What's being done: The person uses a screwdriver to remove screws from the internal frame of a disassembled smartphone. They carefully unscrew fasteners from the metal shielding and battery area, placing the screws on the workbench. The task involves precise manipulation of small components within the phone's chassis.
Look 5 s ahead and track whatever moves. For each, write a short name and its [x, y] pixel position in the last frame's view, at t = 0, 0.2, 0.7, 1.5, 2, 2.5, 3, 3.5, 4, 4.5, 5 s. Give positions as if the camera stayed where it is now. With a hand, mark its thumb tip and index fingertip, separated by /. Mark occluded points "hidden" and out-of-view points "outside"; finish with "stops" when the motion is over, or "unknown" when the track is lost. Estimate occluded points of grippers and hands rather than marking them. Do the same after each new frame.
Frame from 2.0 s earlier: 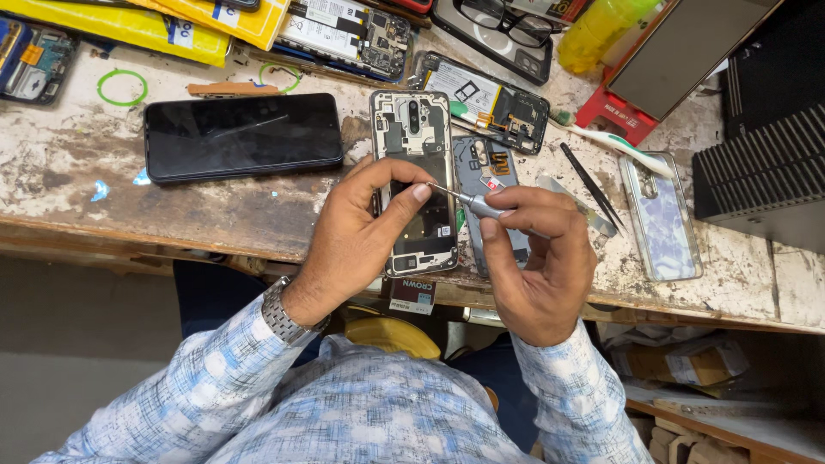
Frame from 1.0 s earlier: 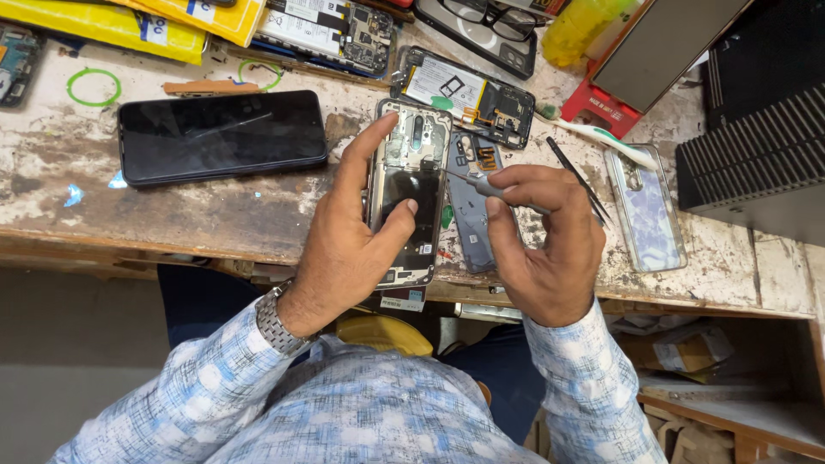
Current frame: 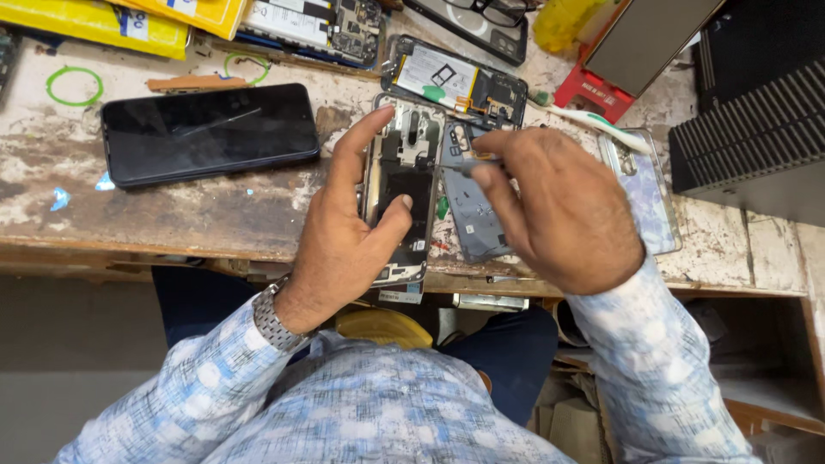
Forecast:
gray precision screwdriver: [477, 166] [479, 168] [485, 180] [478, 171] [567, 195] [548, 204] [551, 203] [534, 193] [463, 171] [445, 169] [437, 173]
left hand: [403, 208]/[383, 112] [405, 208]/[386, 113] [405, 208]/[383, 113] [407, 207]/[388, 117] [403, 198]/[383, 114] [407, 202]/[393, 118] [406, 201]/[400, 125] [405, 200]/[410, 150] [401, 200]/[375, 98] [405, 204]/[382, 104] [405, 203]/[383, 104]
right hand: [473, 179]/[482, 152] [478, 180]/[481, 150] [474, 186]/[476, 159] [466, 182]/[471, 147] [557, 192]/[582, 182] [539, 200]/[558, 190] [543, 200]/[562, 188] [531, 197]/[560, 193] [460, 181]/[484, 172] [446, 177]/[470, 173] [427, 190]/[449, 166]

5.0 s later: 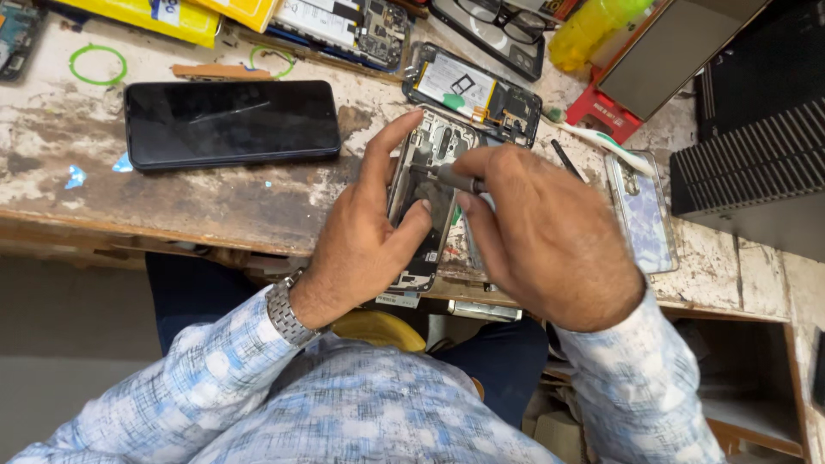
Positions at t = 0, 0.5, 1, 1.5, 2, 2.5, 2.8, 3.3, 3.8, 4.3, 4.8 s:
gray precision screwdriver: [458, 179] [450, 161] [453, 152] [450, 165] [454, 155] [591, 172] [572, 224] [559, 224] [565, 223] [524, 203] [503, 213]
left hand: [419, 207]/[405, 109] [419, 207]/[400, 102] [419, 212]/[397, 106] [416, 209]/[393, 106] [416, 206]/[395, 104] [412, 196]/[395, 109] [413, 196]/[401, 118] [410, 198]/[402, 119] [411, 197]/[413, 128] [432, 190]/[436, 174] [432, 193]/[435, 184]
right hand: [448, 196]/[468, 173] [450, 179]/[453, 143] [448, 182]/[450, 137] [454, 177]/[445, 137] [445, 160]/[448, 115] [568, 164]/[604, 151] [560, 219]/[581, 210] [553, 219]/[570, 211] [555, 222]/[577, 212] [522, 212]/[558, 206] [500, 220]/[531, 218]

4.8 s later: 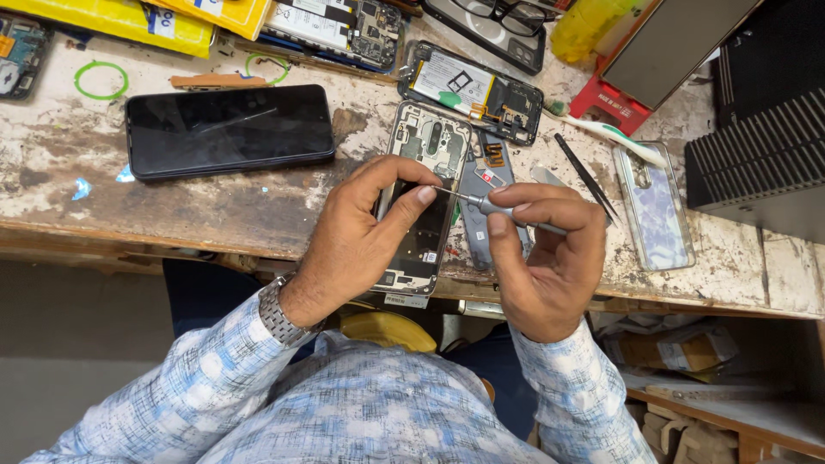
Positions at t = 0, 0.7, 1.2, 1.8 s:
gray precision screwdriver: [500, 210] [518, 205] [533, 160] [532, 144]
left hand: [429, 192]/[432, 183] [431, 194]/[438, 153] [426, 214]/[419, 114] [429, 217]/[425, 122]
right hand: [498, 217]/[529, 214] [511, 209]/[544, 205] [525, 166]/[553, 158] [518, 161]/[533, 136]

